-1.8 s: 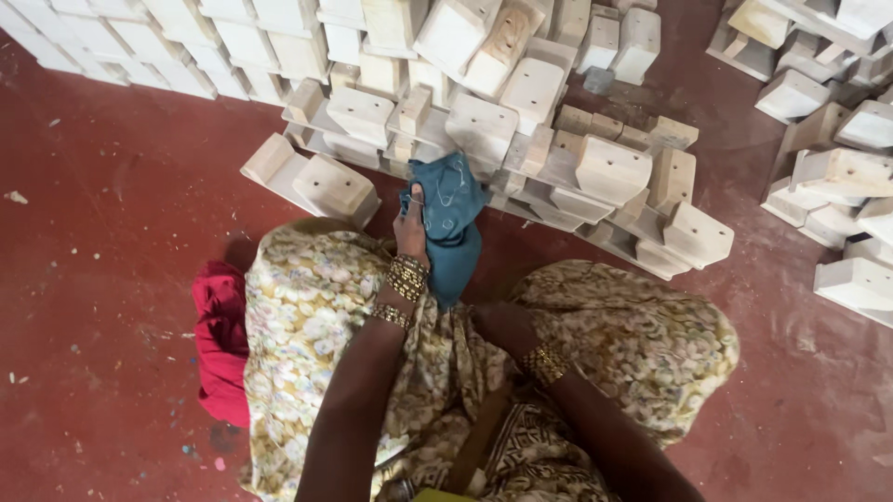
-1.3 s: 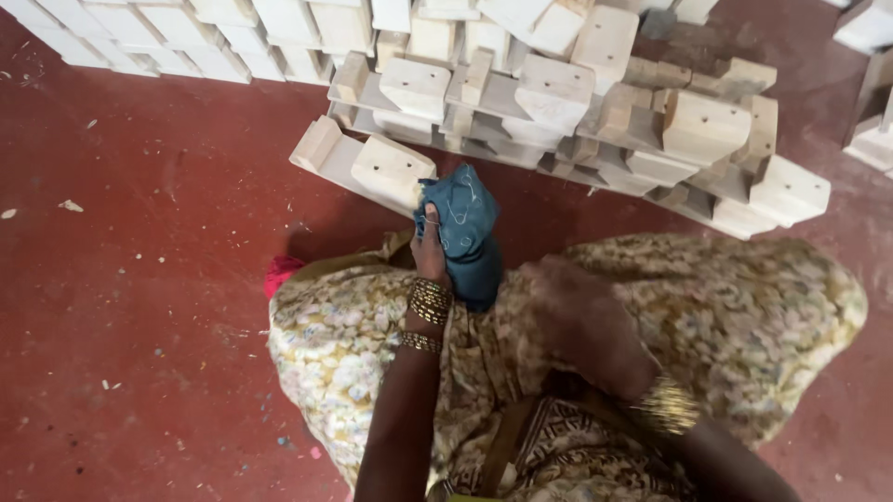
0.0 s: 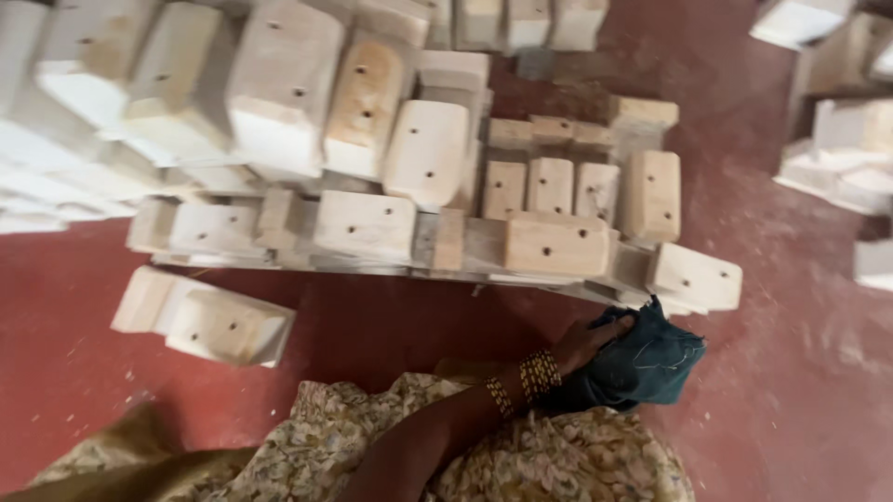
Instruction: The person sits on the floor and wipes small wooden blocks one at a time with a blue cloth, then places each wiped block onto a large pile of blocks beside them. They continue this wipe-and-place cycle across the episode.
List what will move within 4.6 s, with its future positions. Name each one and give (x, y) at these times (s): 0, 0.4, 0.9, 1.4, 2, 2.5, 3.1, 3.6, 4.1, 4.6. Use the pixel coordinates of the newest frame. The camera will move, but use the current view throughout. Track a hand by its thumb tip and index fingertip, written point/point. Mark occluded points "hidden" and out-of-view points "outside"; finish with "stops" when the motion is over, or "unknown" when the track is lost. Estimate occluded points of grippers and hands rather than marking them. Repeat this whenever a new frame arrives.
blue cloth: (639, 363) (626, 351) (514, 323) (542, 351) (548, 374) (473, 366) (497, 372) (520, 364) (459, 359) (470, 330)
left hand: (627, 321)/(636, 334) (596, 313)/(605, 318) (478, 278)/(496, 246) (414, 345)/(402, 313) (421, 352)/(419, 327) (428, 368)/(434, 351) (463, 382)/(469, 374) (441, 381)/(446, 362) (431, 334)/(443, 309) (446, 325)/(459, 302)
right hand: (595, 400)/(596, 381) (621, 390)/(638, 359) (503, 376)/(520, 327) (522, 359)/(567, 326) (523, 384)/(567, 348) (464, 378)/(480, 343) (483, 393)/(508, 350) (505, 371)/(533, 331) (316, 325)/(326, 282) (230, 299)/(249, 261)

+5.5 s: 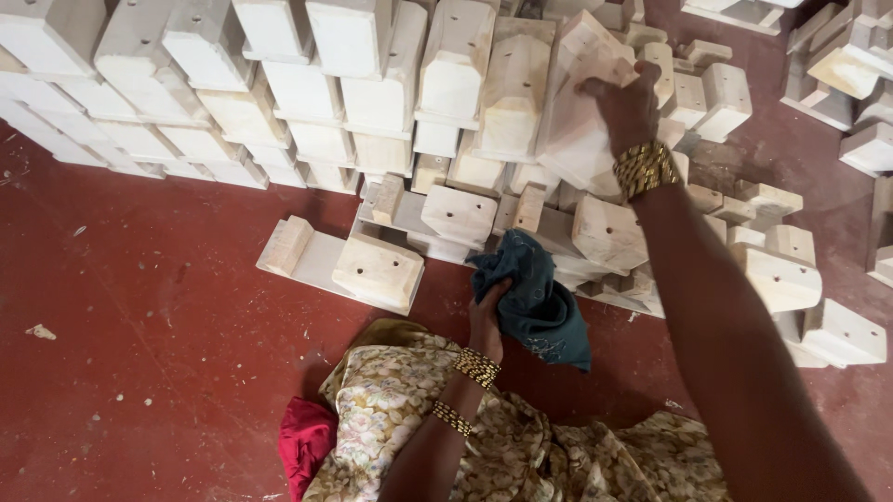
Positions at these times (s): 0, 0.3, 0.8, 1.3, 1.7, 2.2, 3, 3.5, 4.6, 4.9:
blue cloth: (530, 297) (523, 297) (504, 291) (398, 271) (499, 324) (578, 338) (513, 303) (468, 361) (493, 299) (524, 297)
wooden block assembly with two holes: (586, 98) (586, 86) (613, 117) (569, 336) (570, 337) (522, 326) (525, 333) (520, 338) (525, 329) (526, 331)
left hand: (503, 283)/(507, 272) (497, 284)/(500, 273) (482, 280)/(482, 270) (369, 277)/(381, 254) (485, 325)/(482, 305) (597, 352)/(586, 313) (518, 297)/(504, 292) (468, 355)/(454, 348) (491, 306)/(480, 287) (529, 301)/(519, 277)
right hand: (573, 83)/(643, 58) (563, 117)/(636, 80) (592, 176)/(670, 139) (593, 396)/(635, 328) (580, 361)/(582, 311) (642, 337)/(641, 323) (569, 342)/(588, 323) (574, 339)/(586, 322) (591, 329)/(595, 314) (595, 332)/(597, 318)

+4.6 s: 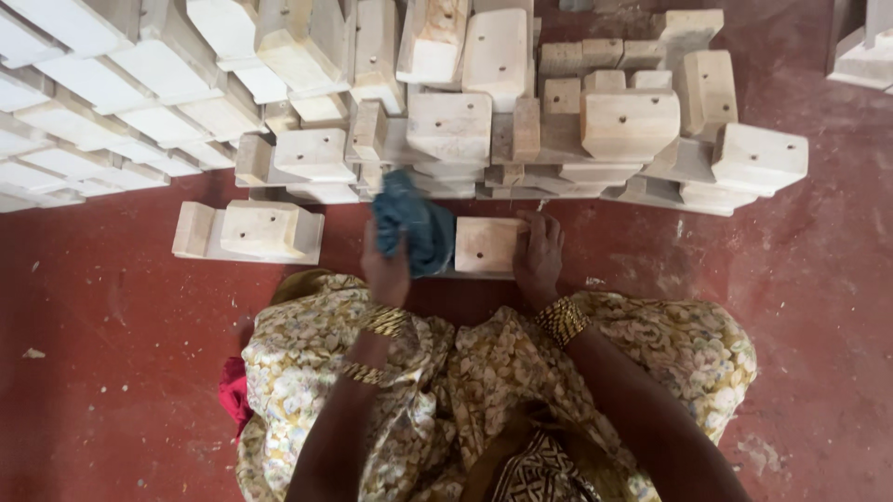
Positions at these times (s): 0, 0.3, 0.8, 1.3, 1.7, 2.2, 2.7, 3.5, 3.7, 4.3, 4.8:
blue cloth: (413, 227) (452, 216) (446, 277) (512, 254) (502, 231) (540, 222) (521, 297) (409, 250) (390, 256) (501, 334) (496, 347)
wooden block assembly with two holes: (458, 247) (457, 249) (450, 252) (441, 260) (444, 264) (471, 250) (475, 244) (482, 252) (526, 253) (667, 227) (658, 236)
left hand: (412, 234)/(399, 218) (454, 219)/(444, 197) (459, 284)/(459, 272) (474, 242)/(499, 229) (433, 260)/(396, 231) (425, 251)/(393, 223) (435, 243)/(397, 218) (380, 243)/(389, 224) (362, 246)/(378, 230) (510, 337)/(512, 299) (513, 307)/(521, 277)
right hand: (522, 229)/(523, 213) (525, 231)/(525, 216) (512, 213)/(511, 201) (523, 258)/(525, 221) (461, 270)/(449, 237) (531, 196)/(542, 183) (517, 288)/(528, 273) (484, 272)/(482, 213) (536, 272)/(532, 213) (656, 222)/(667, 189) (298, 253)/(275, 190)

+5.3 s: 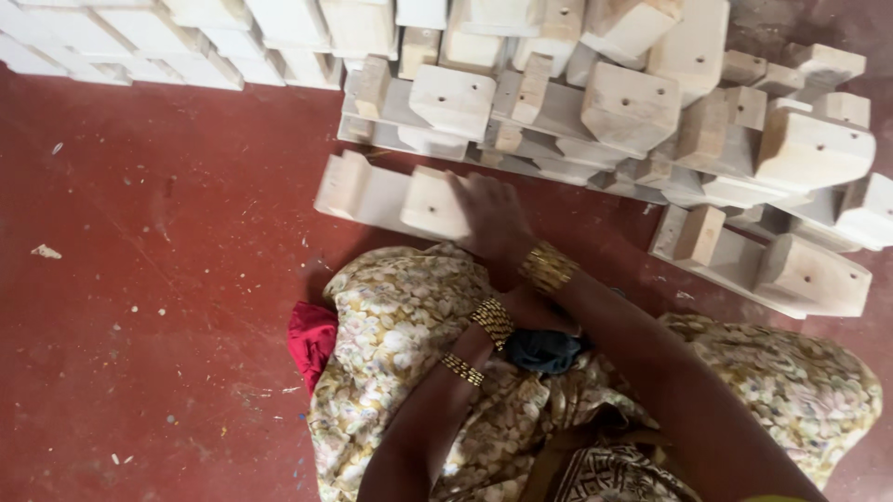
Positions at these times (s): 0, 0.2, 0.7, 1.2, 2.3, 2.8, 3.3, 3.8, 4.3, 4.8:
blue cloth: (541, 349) (555, 321) (543, 276) (537, 284) (524, 272) (523, 263) (524, 259) (520, 256) (527, 252) (755, 83)
wooden block assembly with two holes: (400, 199) (483, 219) (569, 221) (569, 221) (569, 221) (573, 221) (576, 219) (575, 218) (590, 223) (590, 223)
left hand: (578, 319)/(584, 286) (564, 328)/(563, 298) (548, 270)/(531, 234) (541, 280)/(526, 259) (522, 263)/(509, 249) (518, 250)/(486, 232) (518, 244)/(495, 231) (518, 242)/(472, 218) (519, 234)/(530, 227) (466, 165)/(469, 161)
right hand: (456, 240)/(451, 169) (540, 253)/(536, 188) (737, 275)/(765, 217) (671, 227)/(690, 198) (672, 245)/(686, 206) (630, 239)/(664, 196) (669, 272)/(688, 242) (665, 237)/(677, 216) (582, 250)/(609, 204) (708, 114)/(798, 65)

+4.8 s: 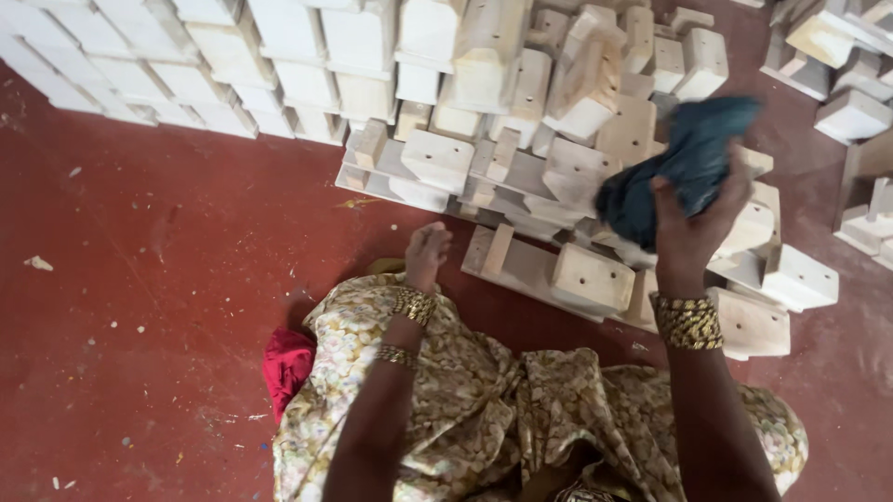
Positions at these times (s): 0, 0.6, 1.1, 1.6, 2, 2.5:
blue cloth: (677, 167) (493, 248) (813, 212) (638, 118) (462, 261) (389, 172)
left hand: (448, 221)/(452, 220) (449, 224)/(474, 229) (425, 219)/(439, 222) (399, 227)/(407, 222) (369, 235)/(372, 230) (359, 246)/(365, 238)
right hand: (644, 189)/(706, 156) (441, 298)/(463, 232) (723, 238)/(849, 215) (643, 210)/(717, 165) (464, 265)/(457, 222) (419, 214)/(402, 179)

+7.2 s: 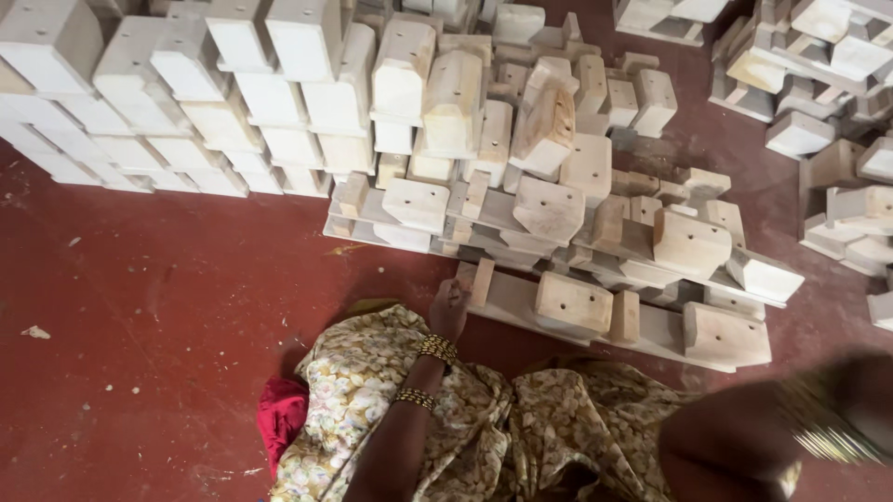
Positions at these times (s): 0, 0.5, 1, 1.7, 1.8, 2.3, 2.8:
blue cloth: hidden (544, 170) hidden hidden hidden (391, 278) (676, 207)

